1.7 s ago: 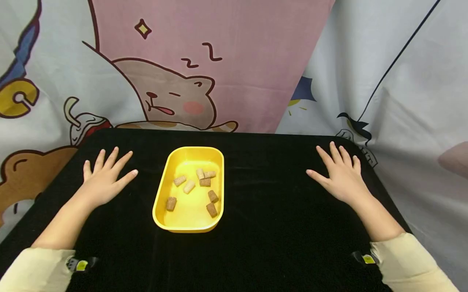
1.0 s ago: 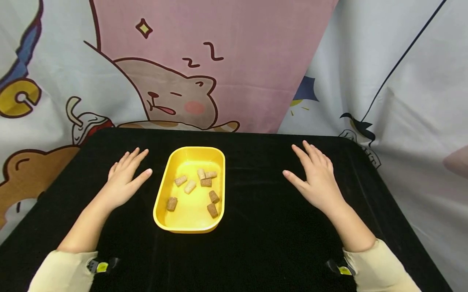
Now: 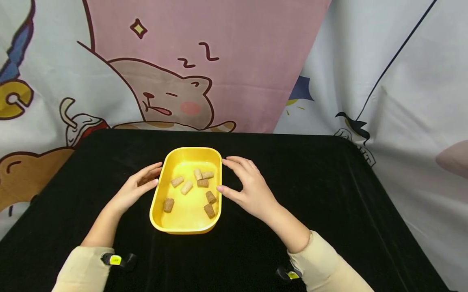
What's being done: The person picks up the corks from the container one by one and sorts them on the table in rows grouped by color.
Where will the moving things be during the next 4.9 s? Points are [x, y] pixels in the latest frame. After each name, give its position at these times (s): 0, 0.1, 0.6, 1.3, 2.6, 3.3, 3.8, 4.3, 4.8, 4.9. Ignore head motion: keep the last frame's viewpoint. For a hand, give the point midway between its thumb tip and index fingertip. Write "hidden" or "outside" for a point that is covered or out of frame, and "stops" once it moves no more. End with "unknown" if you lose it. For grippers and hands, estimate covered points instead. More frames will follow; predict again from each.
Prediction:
dark brown cork: [168, 205] [168, 205] [168, 205] [168, 205] [168, 205] [168, 199] [173, 192] [183, 187] [200, 174] [205, 170]
right hand: [224, 175] [217, 178] [192, 191] [176, 199] [171, 207] [172, 203] [178, 194] [188, 188] [206, 175] [211, 172]

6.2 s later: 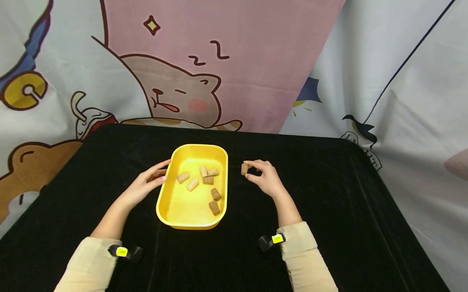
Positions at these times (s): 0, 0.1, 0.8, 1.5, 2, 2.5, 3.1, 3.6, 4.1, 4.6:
right hand: [250, 169] [250, 170] [249, 174] [247, 166] [239, 166] [222, 181] [214, 195] [215, 203] stops

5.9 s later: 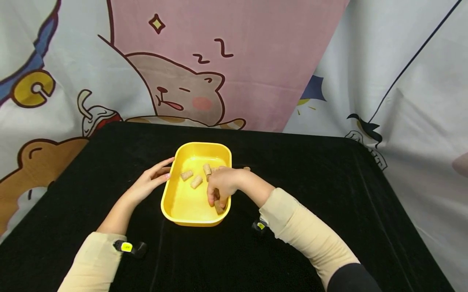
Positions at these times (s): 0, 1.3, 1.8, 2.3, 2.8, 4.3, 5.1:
dark brown cork: [219, 207] [210, 198] [218, 187] [239, 175] [255, 170] [257, 174] [256, 175]
right hand: [222, 208] [214, 197] [223, 185] [245, 174] [260, 167] [261, 171] [260, 164]

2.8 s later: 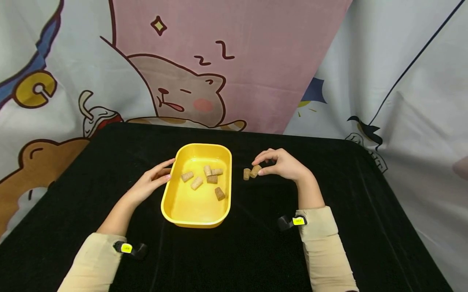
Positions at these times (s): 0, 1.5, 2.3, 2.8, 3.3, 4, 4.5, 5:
right hand: [261, 169] [261, 173] [260, 166] [246, 165] [229, 175] [223, 186] [223, 193] [223, 194]

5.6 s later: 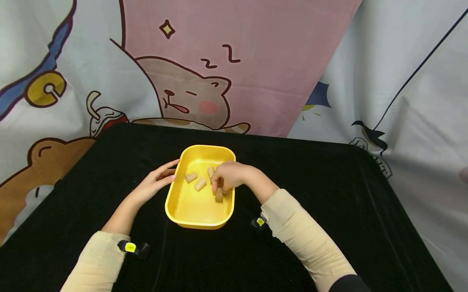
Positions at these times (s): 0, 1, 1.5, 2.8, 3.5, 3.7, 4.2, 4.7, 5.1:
dark brown cork: [219, 195] [215, 180] [227, 171] [269, 170] [273, 178] stops
right hand: [226, 192] [222, 179] [236, 174] [276, 177] [278, 183] [277, 185] [276, 186] [277, 182] [267, 177]

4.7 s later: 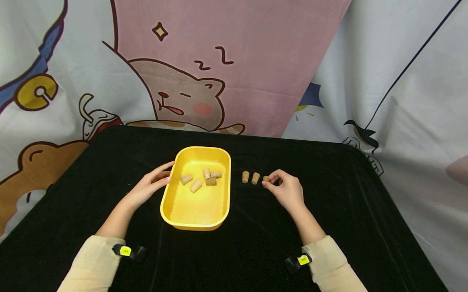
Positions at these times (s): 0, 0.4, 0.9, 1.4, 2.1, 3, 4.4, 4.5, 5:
dark brown cork: [211, 182] [211, 182] [211, 182] [211, 182] [211, 182] [210, 183] [216, 173] [218, 173] [231, 175]
right hand: [272, 182] [262, 177] [236, 173] [219, 175] [217, 181] [216, 183] [222, 175] [224, 175] [239, 176]

